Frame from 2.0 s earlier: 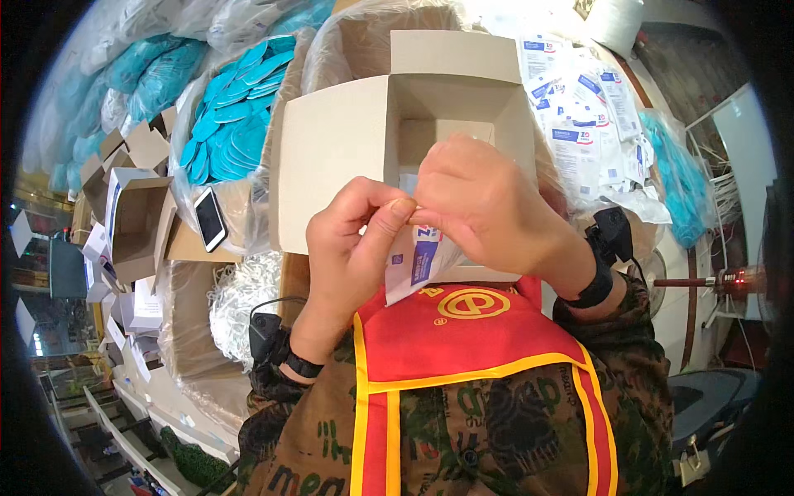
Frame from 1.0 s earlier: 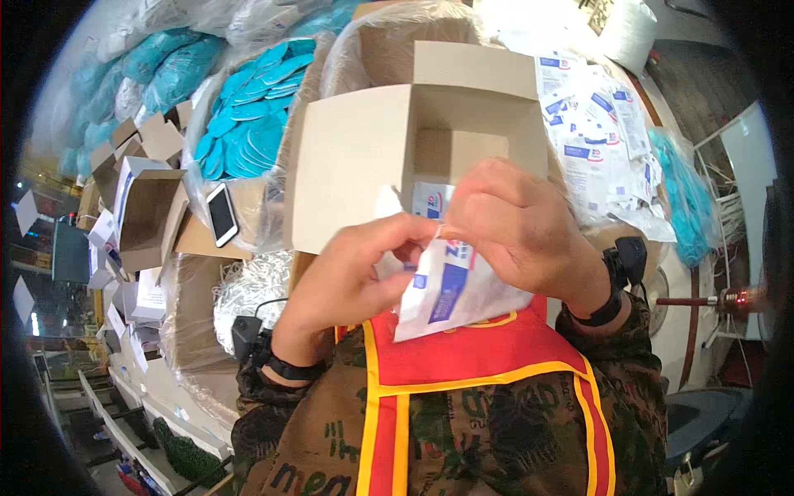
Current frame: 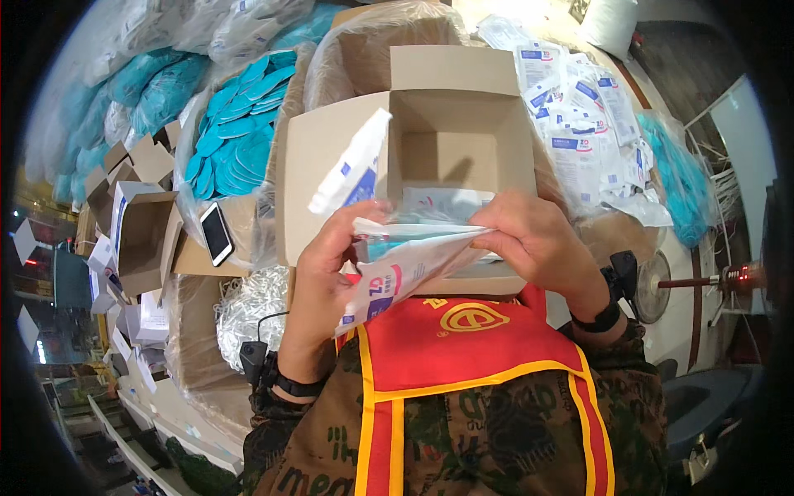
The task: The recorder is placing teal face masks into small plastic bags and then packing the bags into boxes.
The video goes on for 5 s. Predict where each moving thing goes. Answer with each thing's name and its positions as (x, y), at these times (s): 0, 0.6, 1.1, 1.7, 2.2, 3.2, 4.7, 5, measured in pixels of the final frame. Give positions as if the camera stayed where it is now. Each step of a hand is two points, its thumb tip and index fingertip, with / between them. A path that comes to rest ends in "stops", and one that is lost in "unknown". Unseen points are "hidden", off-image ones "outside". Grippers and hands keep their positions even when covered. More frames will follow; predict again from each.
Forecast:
white printed plastic mask bag: (416, 263) (469, 210) (576, 161) stops
white printed plastic mask bag: (444, 205) (444, 205) (444, 205) (444, 205) (444, 205) (444, 205) (441, 265) (443, 262)
bunch of teal face masks: (403, 242) (334, 192) (386, 179) (434, 193) (388, 172) (249, 299) (385, 298) (380, 301)
left hand: (391, 264)/(381, 219) (296, 215)/(271, 180) (345, 191)/(324, 186) (410, 211)/(385, 201) (340, 201)/(333, 190) (160, 228)/(192, 257) (394, 205)/(394, 219) (401, 212)/(402, 220)
right hand: (482, 251)/(480, 230) (564, 207)/(561, 203) (652, 175)/(656, 172) (495, 190)/(493, 154) (515, 244)/(521, 227) (429, 174)/(430, 159) (434, 237)/(428, 228) (439, 239)/(442, 224)

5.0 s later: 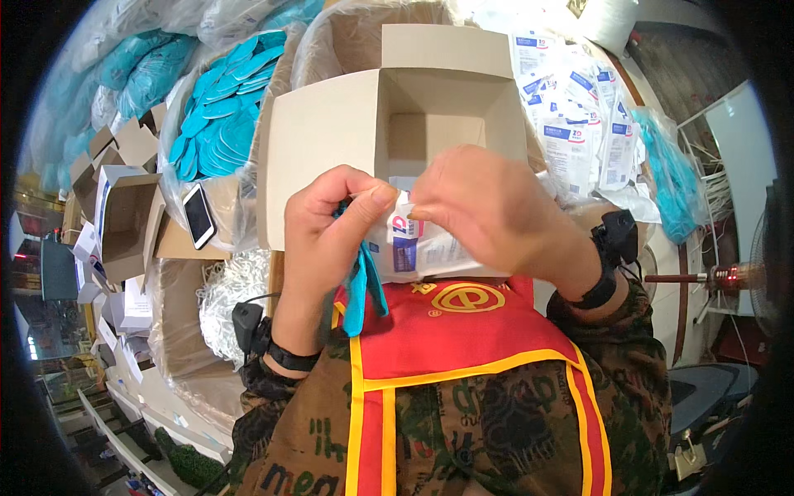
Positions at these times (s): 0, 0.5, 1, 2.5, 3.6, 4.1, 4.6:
white printed plastic mask bag: (428, 246) (414, 231) (450, 227) (458, 216) (438, 268) (445, 247) (445, 262)
bunch of teal face masks: (362, 285) (374, 281) (336, 262) (282, 251) (389, 290) (328, 232) (350, 305)
left hand: (385, 191)/(386, 199) (373, 176)/(376, 189) (354, 189)/(351, 159) (210, 198)/(232, 226) (394, 190)/(387, 203) (321, 143)/(321, 160) (386, 244)/(403, 210)
right hand: (425, 219)/(429, 203) (419, 272)/(424, 264) (457, 222)/(477, 205) (415, 180)/(425, 170) (436, 228)/(433, 224) (444, 363)/(438, 355) (447, 226)/(448, 217)

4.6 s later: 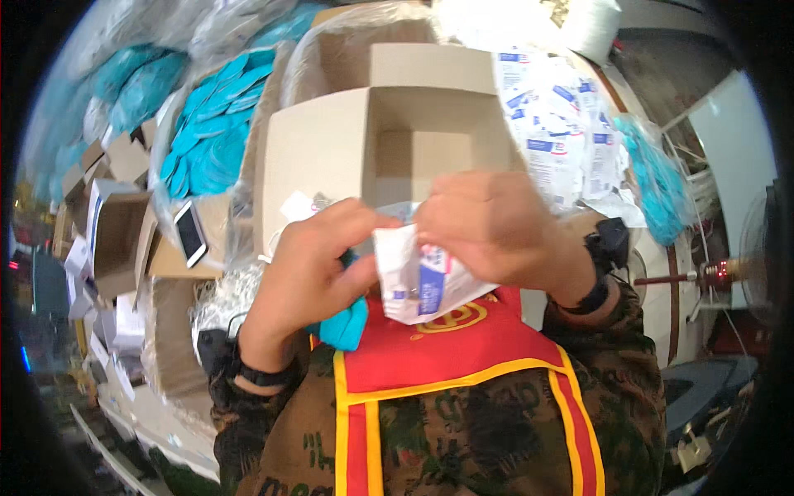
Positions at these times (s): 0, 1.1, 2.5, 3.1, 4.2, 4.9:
white printed plastic mask bag: (434, 275) (459, 274) (597, 162) stops
bunch of teal face masks: (345, 320) (337, 315) (337, 278) (326, 205) (376, 139) (221, 133)
teal face mask: hidden (388, 237) (392, 189) hidden hidden hidden
left hand: (377, 260)/(392, 228) (366, 239)/(368, 221) (325, 161)/(335, 154) (259, 129)/(289, 150) (395, 198)/(382, 158) (212, 182)/(268, 128)
right hand: (435, 241)/(435, 233) (458, 228)/(449, 211) (433, 192)/(420, 165) (368, 247)/(338, 184) (442, 208)/(423, 91) (400, 256)/(398, 260)

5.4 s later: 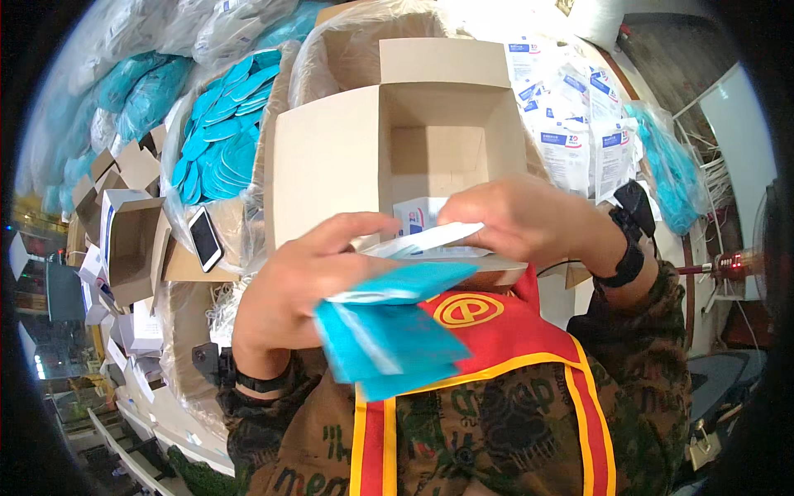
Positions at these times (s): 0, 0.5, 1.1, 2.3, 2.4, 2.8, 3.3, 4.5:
bunch of teal face masks: (391, 325) (421, 329) (301, 319) (376, 334) (372, 318) (264, 281) (322, 362) (223, 180)
left hand: (374, 306)/(391, 269) (358, 330)/(392, 296) (269, 314)/(263, 283) (333, 322)/(360, 299) (328, 315)/(347, 286) (240, 280)/(226, 256) (281, 302)/(285, 283) (207, 204)/(230, 155)
right hand: (462, 241)/(457, 231) (470, 279)/(474, 266) (583, 338)/(592, 324) (442, 304)/(447, 296) (472, 317)/(475, 306) (617, 212)/(613, 216) (413, 185)/(401, 216) (403, 266)/(408, 291)

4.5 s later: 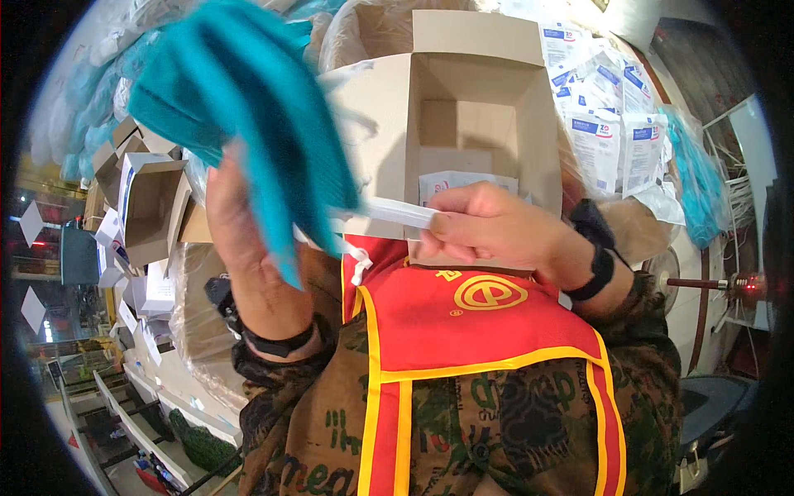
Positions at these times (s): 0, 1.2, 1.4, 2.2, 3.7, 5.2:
bunch of teal face masks: (248, 124) (211, 161) (269, 135) (317, 75) (267, 112) (400, 302)
left hand: (229, 146)/(257, 103) (203, 188)/(225, 136) (227, 162)/(266, 117) (271, 85)/(310, 54) (219, 117)/(250, 72) (357, 288)/(370, 235)
right hand: (425, 226)/(428, 254) (459, 162)/(462, 185) (387, 145)/(376, 193) (453, 228)/(448, 243) (408, 230)/(396, 238) (448, 260)/(457, 267)

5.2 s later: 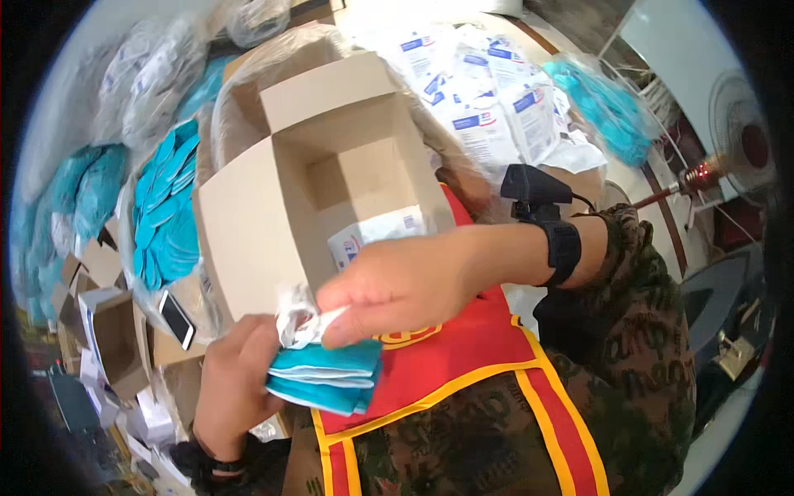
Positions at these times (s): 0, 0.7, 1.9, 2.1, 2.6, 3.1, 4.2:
white printed plastic mask bag: (376, 236) (376, 236) (376, 236) (376, 236) (376, 236) (376, 236) (361, 255)
bunch of teal face masks: (325, 374) (144, 297) (356, 290) (351, 294) (337, 199) (261, 295) (308, 319)
left hand: (295, 370)/(283, 325) (135, 315)/(117, 296) (335, 285)/(317, 249) (336, 282)/(318, 246) (230, 273)/(200, 224) (158, 268)/(196, 266) (282, 260)/(274, 247)
right hand: (335, 335)/(358, 330) (555, 216)/(555, 245) (431, 278)/(408, 217) (383, 266)/(357, 236) (347, 194)/(337, 164) (252, 231)/(266, 232) (331, 232)/(334, 218)

